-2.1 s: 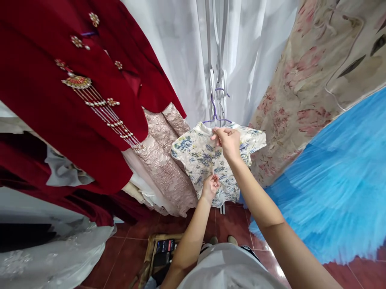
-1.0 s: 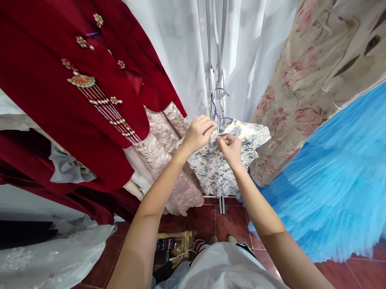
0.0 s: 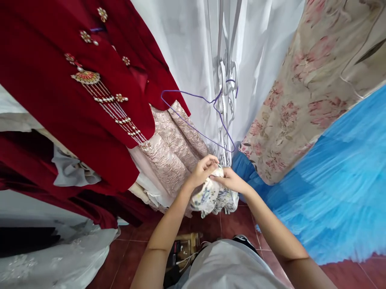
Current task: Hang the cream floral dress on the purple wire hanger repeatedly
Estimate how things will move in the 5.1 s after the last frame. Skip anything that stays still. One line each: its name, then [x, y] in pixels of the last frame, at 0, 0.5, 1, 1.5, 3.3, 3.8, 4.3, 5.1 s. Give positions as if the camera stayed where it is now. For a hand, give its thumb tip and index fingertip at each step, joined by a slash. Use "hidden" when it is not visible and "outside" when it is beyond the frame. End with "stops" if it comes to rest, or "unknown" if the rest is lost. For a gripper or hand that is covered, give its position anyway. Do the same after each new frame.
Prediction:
cream floral dress: [212, 195] [235, 180] [231, 170] [227, 155] [229, 155] [249, 167] [225, 164] [226, 155]
purple wire hanger: [205, 116] [205, 116] [205, 116] [217, 116] hidden hidden [224, 124] [229, 119]
left hand: [217, 166]/[218, 165] [215, 174]/[215, 178] [190, 169]/[194, 169] [180, 139]/[183, 136] unknown
right hand: [209, 180]/[219, 184] [249, 143]/[245, 145] [242, 130]/[242, 136] [249, 130]/[247, 134] [238, 166]/[220, 138] [245, 209]/[237, 171] [241, 180]/[234, 182] [222, 159]/[224, 160]

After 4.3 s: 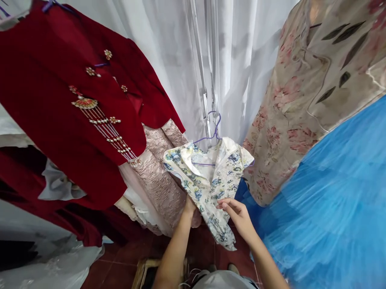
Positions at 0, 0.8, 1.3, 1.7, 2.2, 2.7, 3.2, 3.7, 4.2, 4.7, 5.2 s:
cream floral dress: [212, 183] [215, 174] [215, 174] [214, 174] [215, 174] [215, 175] [212, 178] [214, 179] [216, 177] [210, 179] [202, 216]
left hand: [192, 192]/[196, 191] [206, 205]/[210, 207] [206, 194]/[208, 194] [207, 192]/[208, 193] [207, 193]/[208, 189] [214, 192]/[215, 195] [219, 201]/[217, 207] [204, 180]/[203, 176] [205, 143]/[207, 146] [160, 153]/[159, 155] [208, 186]/[211, 186]
right hand: [222, 204]/[217, 205] [211, 177]/[214, 178] [211, 176]/[214, 178] [211, 178]/[215, 180] [211, 183]/[213, 186] [218, 191]/[215, 191] [214, 152]/[212, 153] [217, 151]/[215, 151] [210, 157]/[212, 165] [210, 194]/[210, 198] [202, 198]/[206, 204]

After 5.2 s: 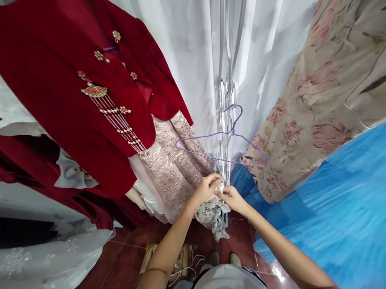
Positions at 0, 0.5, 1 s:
cream floral dress: [213, 212] [255, 206] [240, 195]
purple wire hanger: [226, 144] [226, 144] [234, 143]
left hand: [220, 182]/[222, 181] [207, 192]/[209, 194] [213, 189]/[209, 195]
right hand: [214, 193]/[217, 200] [298, 170]/[294, 175] [275, 159]/[273, 166]

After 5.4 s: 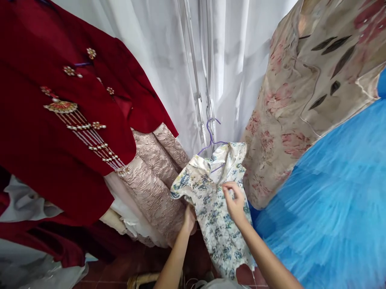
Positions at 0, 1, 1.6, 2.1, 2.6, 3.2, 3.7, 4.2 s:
cream floral dress: [217, 201] [210, 176] [206, 188] [211, 190] [206, 184] [209, 231] [262, 238] [266, 237]
left hand: [190, 205]/[193, 207] [215, 194]/[216, 196] [202, 192]/[207, 194] [204, 154]/[206, 156] unknown
right hand: [224, 189]/[220, 188] [215, 185]/[217, 193] [206, 160]/[207, 167] [208, 164]/[210, 170] [201, 196]/[205, 201] [210, 213]/[218, 222] [265, 196]/[254, 197] unknown

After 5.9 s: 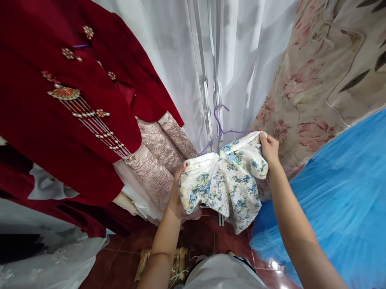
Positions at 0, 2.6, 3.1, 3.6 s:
cream floral dress: [224, 181] [238, 178] [232, 176] [225, 176]
purple wire hanger: [220, 136] [218, 136] [211, 134] [217, 136]
left hand: [187, 168]/[200, 165] [205, 169]/[205, 165] [208, 169]/[211, 165] [177, 149]/[184, 148]
right hand: [261, 133]/[257, 141] [270, 138]/[257, 144] unknown

